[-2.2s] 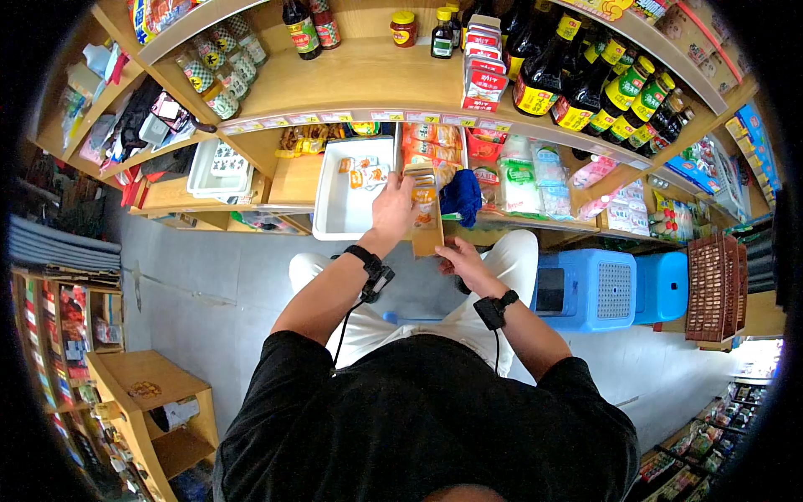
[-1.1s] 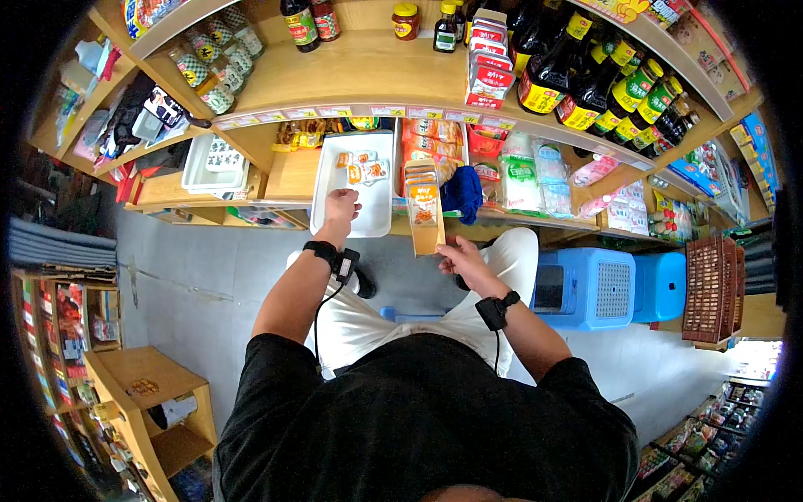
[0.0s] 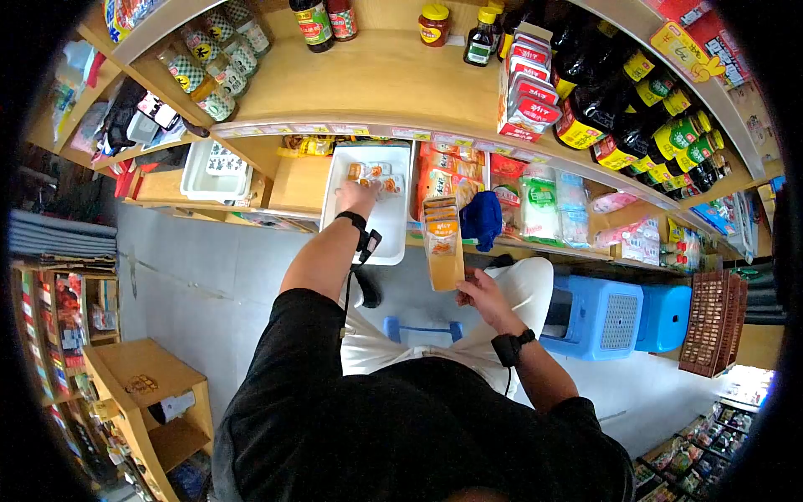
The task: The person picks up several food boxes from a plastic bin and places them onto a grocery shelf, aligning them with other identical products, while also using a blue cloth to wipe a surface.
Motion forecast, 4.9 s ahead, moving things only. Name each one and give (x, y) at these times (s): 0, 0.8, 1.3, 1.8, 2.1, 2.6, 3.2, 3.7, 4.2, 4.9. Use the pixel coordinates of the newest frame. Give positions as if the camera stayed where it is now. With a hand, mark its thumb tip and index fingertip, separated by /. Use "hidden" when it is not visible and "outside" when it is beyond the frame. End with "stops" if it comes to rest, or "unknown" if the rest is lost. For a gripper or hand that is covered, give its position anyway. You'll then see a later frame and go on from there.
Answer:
orange and white snack packet: (380, 184) (375, 190) (384, 215) (425, 239) (424, 242) (432, 238) (443, 239) (443, 240) (444, 241) (442, 249)
left hand: (379, 181)/(352, 183) (366, 191)/(360, 193) (360, 217)/(360, 222) (401, 230)/(401, 232) (406, 233)/(403, 235) (415, 232)/(410, 229) (437, 238)/(435, 230) (439, 231)/(438, 222) (438, 232)/(436, 217) (428, 230)/(420, 222)

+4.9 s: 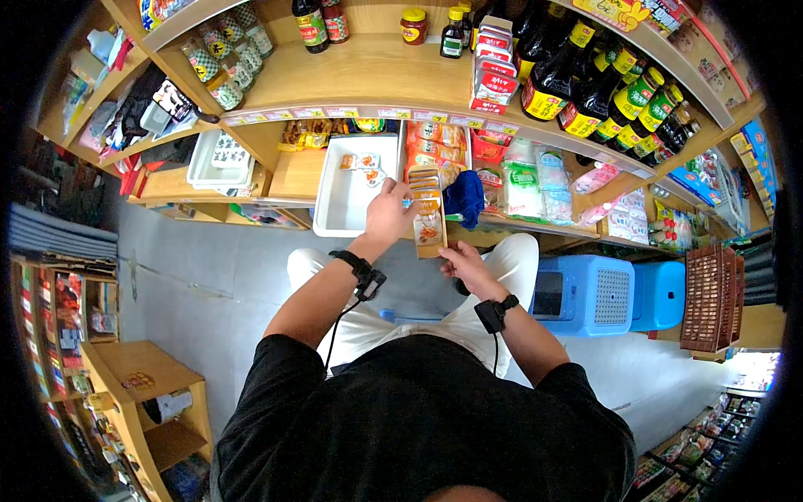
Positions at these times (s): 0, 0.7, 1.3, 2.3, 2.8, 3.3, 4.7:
orange and white snack packet: (360, 161) (360, 161) (360, 161) (360, 161) (362, 164) (359, 172) (426, 201)
left hand: (413, 200)/(405, 193) (354, 180)/(353, 184) (349, 160)/(351, 168) (356, 161)/(353, 168) (360, 174)/(357, 175) (348, 176)/(350, 176) (422, 209)/(419, 195)

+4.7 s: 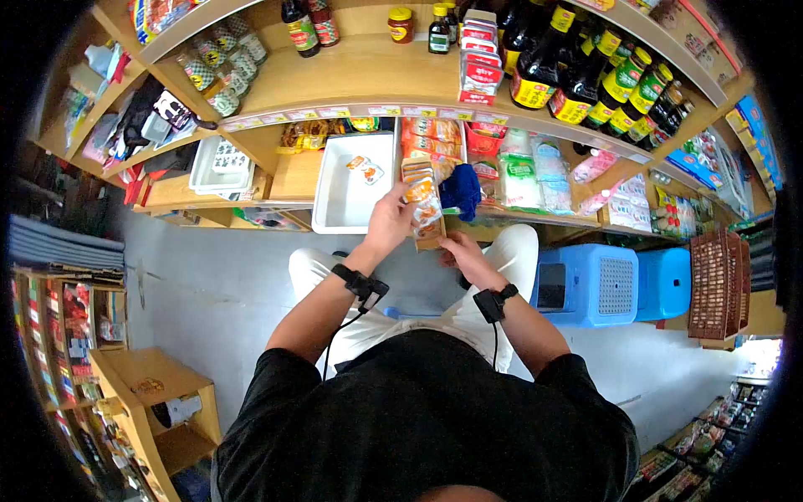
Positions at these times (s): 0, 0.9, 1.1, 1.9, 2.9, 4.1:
orange and white snack packet: (420, 195) (425, 222) (425, 220) (427, 223) stops
left hand: (416, 202)/(413, 189) (415, 215)/(412, 199) (417, 217)/(412, 201) (364, 195)/(364, 196) (366, 170)/(349, 161) (350, 168)/(346, 167)

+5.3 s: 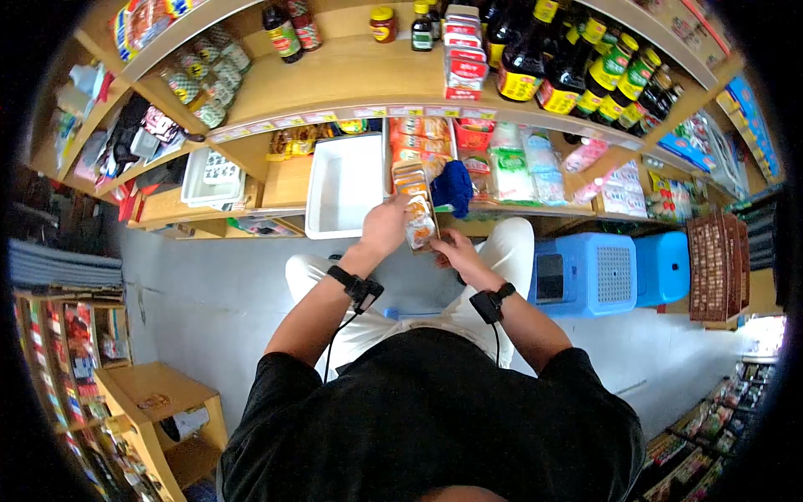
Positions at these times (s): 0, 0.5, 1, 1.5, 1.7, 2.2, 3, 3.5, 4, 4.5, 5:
cardboard display box of orange packets: (415, 206) (417, 207) (413, 206) (415, 205) (411, 205) (385, 130) (366, 53) (377, 56) stops
orange and white snack packet: (418, 216) (419, 221) (419, 220) (419, 221) (416, 225) (388, 155) (367, 61) (376, 68) stops
left hand: (407, 213)/(407, 197) (410, 214)/(412, 200) (410, 223)/(396, 209) (416, 239)/(408, 235) (415, 241)/(405, 229) (377, 180)/(366, 152) (358, 75)/(358, 79) (363, 82)/(361, 80) (362, 79)/(355, 77) (441, 88)/(429, 75) (456, 88)/(449, 80)
right hand: (432, 237)/(435, 231) (432, 237)/(434, 231) (432, 237)/(435, 233) (434, 233)/(434, 229) (430, 241)/(435, 224) (406, 181)/(412, 149) (375, 65)/(390, 62) (377, 79)/(391, 80) (390, 75)/(400, 72) (479, 94)/(500, 76) (460, 88)/(473, 72)

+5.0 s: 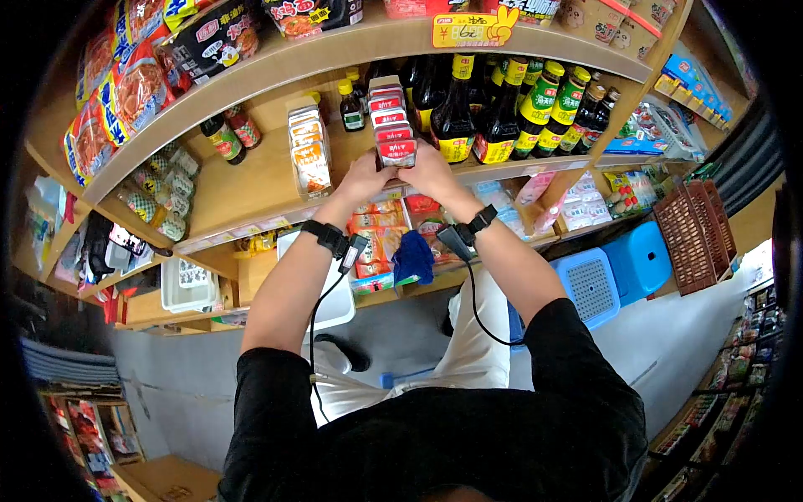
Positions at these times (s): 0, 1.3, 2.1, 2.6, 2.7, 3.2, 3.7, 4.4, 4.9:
display box of red packets: (391, 124) (380, 273) (373, 260) stops
red and white snack packet: (397, 151) (387, 296) (381, 284) (379, 284) (380, 284) (381, 286) (381, 286) (375, 297) (362, 336)
blue cloth: (413, 257) (413, 257) (413, 257) (413, 257) (413, 257) (413, 257) (408, 260) (438, 301) (422, 340)
left hand: (392, 166)/(385, 157) (386, 308)/(379, 289) (383, 296)/(367, 275) (377, 296)/(367, 280) (376, 295)/(365, 280) (377, 298)/(366, 291) (374, 298)/(365, 296) (360, 300)/(357, 301) (348, 334)/(348, 326)
right hand: (396, 166)/(406, 146) (393, 312)/(395, 282) (389, 295)/(394, 266) (392, 294)/(393, 270) (401, 290)/(400, 267) (411, 255)/(431, 234) (414, 250)/(424, 242) (463, 277)/(441, 268) (428, 316)/(414, 314)

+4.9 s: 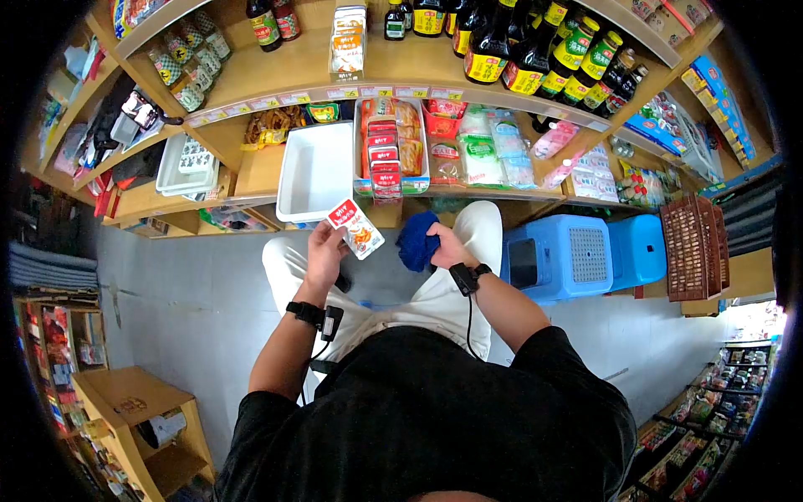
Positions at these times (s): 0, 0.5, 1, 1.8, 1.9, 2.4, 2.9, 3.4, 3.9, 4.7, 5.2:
red and white snack packet: (355, 228) (363, 251) (370, 257) (384, 266) (384, 265) (380, 261) (363, 252) (366, 257) (357, 253) (379, 261) (376, 249)
blue cloth: (418, 241) (400, 247) (397, 243) (389, 245) (391, 243) (382, 257) (386, 257) (387, 254) (395, 243) (386, 238) (380, 255)
left hand: (342, 222)/(344, 215) (354, 249)/(356, 242) (364, 254)/(367, 247) (378, 264)/(384, 253) (378, 265)/(386, 255) (367, 257)/(377, 249) (356, 254)/(361, 241) (368, 257)/(359, 242) (348, 243)/(367, 239) (368, 245)/(384, 239) (363, 244)/(376, 238)
right hand: (427, 224)/(413, 220) (402, 237)/(398, 225) (401, 238)/(400, 226) (396, 253)/(395, 235) (396, 251)/(397, 233) (389, 272)/(381, 253) (395, 264)/(393, 248) (388, 261)/(389, 250) (393, 245)/(397, 234) (391, 252)/(387, 233) (390, 269)/(379, 255)

